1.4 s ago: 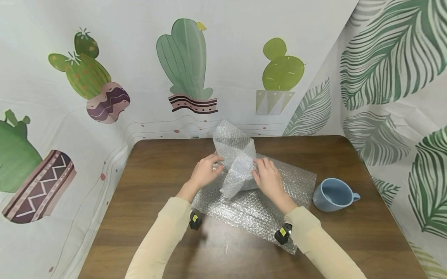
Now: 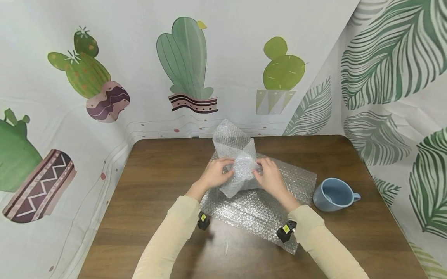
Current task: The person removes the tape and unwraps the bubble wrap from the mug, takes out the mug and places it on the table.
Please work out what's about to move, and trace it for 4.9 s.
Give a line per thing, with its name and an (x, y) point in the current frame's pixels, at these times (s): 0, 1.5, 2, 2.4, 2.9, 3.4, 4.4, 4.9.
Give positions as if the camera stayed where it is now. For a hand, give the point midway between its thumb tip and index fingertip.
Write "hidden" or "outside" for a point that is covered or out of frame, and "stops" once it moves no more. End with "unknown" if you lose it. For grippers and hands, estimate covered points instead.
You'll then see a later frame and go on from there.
clear bubble wrap sheet: (240, 164) (241, 165) (242, 165) (243, 167) (244, 170) (244, 173) stops
right hand: (257, 167) (263, 180) (264, 184) (266, 191) (269, 204) (270, 214) (269, 226) (267, 230)

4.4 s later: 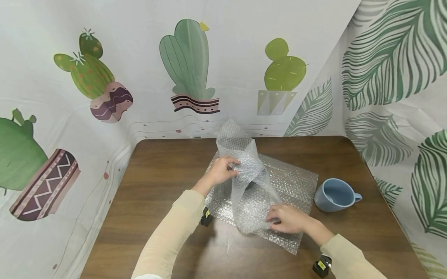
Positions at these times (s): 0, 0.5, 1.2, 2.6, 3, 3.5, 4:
right hand: (270, 226) (269, 230) (268, 229) (269, 198) (272, 183) (270, 174) (266, 170)

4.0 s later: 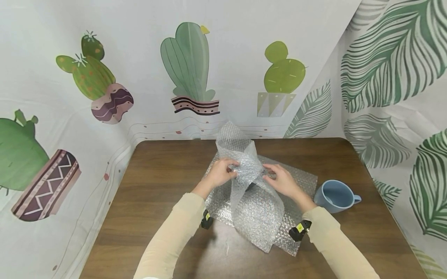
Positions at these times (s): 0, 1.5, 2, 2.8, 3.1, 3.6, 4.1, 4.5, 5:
left hand: (240, 170) (246, 171) (247, 174) (233, 172) (228, 173) (219, 173) (211, 176) (204, 174) (197, 173)

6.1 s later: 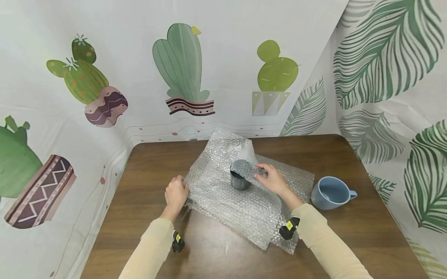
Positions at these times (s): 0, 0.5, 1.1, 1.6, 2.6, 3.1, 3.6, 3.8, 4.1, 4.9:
left hand: (186, 184) (185, 187) (184, 185) (191, 178) (216, 176) (226, 176) (235, 171) (237, 171) stops

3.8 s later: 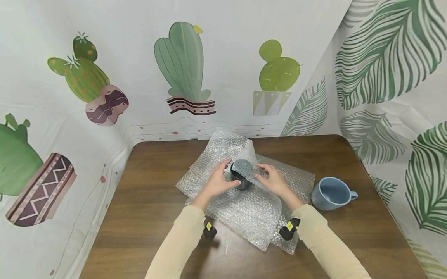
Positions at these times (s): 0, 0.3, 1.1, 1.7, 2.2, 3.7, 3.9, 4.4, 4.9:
right hand: (259, 171) (258, 171) (256, 171) (251, 176) (253, 175) (268, 170) (273, 169) (285, 166) (293, 165)

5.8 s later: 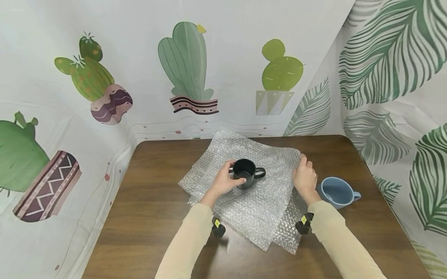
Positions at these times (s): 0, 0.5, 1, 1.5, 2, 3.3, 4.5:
right hand: (302, 163) (307, 163) (300, 172) (298, 174) (294, 168) (263, 168) (259, 171)

